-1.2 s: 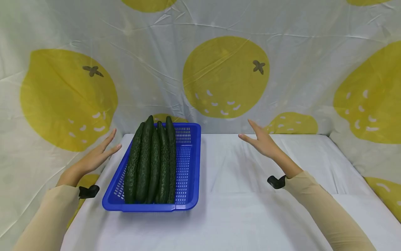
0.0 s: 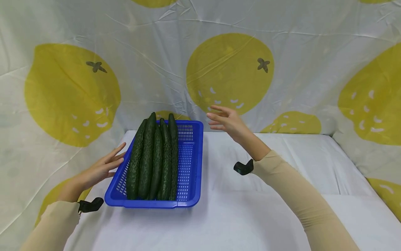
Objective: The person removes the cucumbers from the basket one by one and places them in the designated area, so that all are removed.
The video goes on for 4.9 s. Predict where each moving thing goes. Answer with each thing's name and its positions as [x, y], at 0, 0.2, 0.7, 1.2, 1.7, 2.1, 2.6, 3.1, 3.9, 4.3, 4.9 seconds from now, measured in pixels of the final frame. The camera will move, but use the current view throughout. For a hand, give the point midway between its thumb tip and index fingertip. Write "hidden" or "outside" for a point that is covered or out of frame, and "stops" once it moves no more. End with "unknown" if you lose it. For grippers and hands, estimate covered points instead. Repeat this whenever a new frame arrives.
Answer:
right hand: [205, 111] [197, 113] [177, 121] [167, 130] [162, 138] [162, 142] [162, 145] [163, 146] [161, 143] stops

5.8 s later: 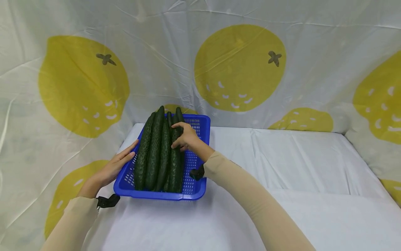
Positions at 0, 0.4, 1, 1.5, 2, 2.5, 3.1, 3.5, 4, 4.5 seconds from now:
slim straight dark green cucumber: [176, 153] [179, 149] [195, 138] [214, 136] [223, 140] [226, 149] [225, 159] [225, 161] stops
right hand: [167, 137] [173, 128] [191, 116] [211, 115] [220, 120] [222, 130] [220, 141] [220, 144] [219, 147] [223, 146]

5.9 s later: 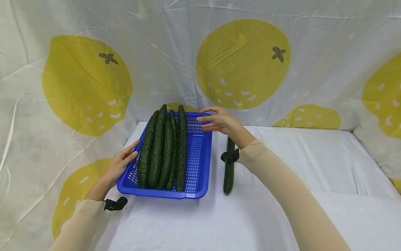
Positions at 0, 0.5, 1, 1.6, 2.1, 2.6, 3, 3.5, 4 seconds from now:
long bumpy dark green cucumber: [182, 149] [182, 149] [182, 149] [182, 149] [182, 148] [182, 147] [180, 145] [186, 139] [204, 136]
right hand: [196, 115] [178, 123] [175, 130] [173, 135] [173, 137] [174, 134] [172, 129] [179, 122] [198, 117]

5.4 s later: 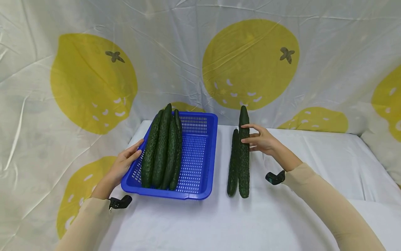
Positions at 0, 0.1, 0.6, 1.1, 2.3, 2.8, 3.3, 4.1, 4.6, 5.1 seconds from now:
long bumpy dark green cucumber: [244, 152] [245, 153] [250, 158] [253, 162] [250, 164] [247, 166] [241, 166] stops
right hand: [238, 134] [240, 135] [243, 141] [245, 144] [241, 146] [239, 146] [242, 140] [224, 117] [208, 115] [187, 119]

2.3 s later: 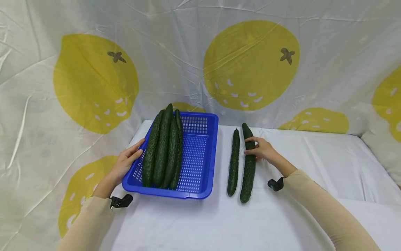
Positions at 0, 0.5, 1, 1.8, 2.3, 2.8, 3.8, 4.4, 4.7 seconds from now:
long bumpy dark green cucumber: [250, 162] [247, 164] [241, 164] stops
right hand: [241, 146] [240, 146] [243, 141] [224, 117] [209, 115] [188, 119] [165, 134] stops

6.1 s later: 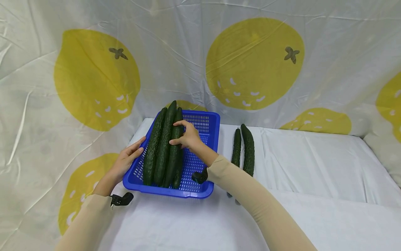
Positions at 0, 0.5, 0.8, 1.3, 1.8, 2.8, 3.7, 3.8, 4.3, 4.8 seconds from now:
curved smoother dark green cucumber: [174, 149] [176, 148] [177, 148] [180, 146] [188, 143] [218, 138] [244, 144] [246, 146] [261, 155] [266, 162]
right hand: [167, 133] [169, 133] [170, 133] [172, 129] [182, 123] [214, 120] [241, 127] [244, 128] [258, 139] [263, 147]

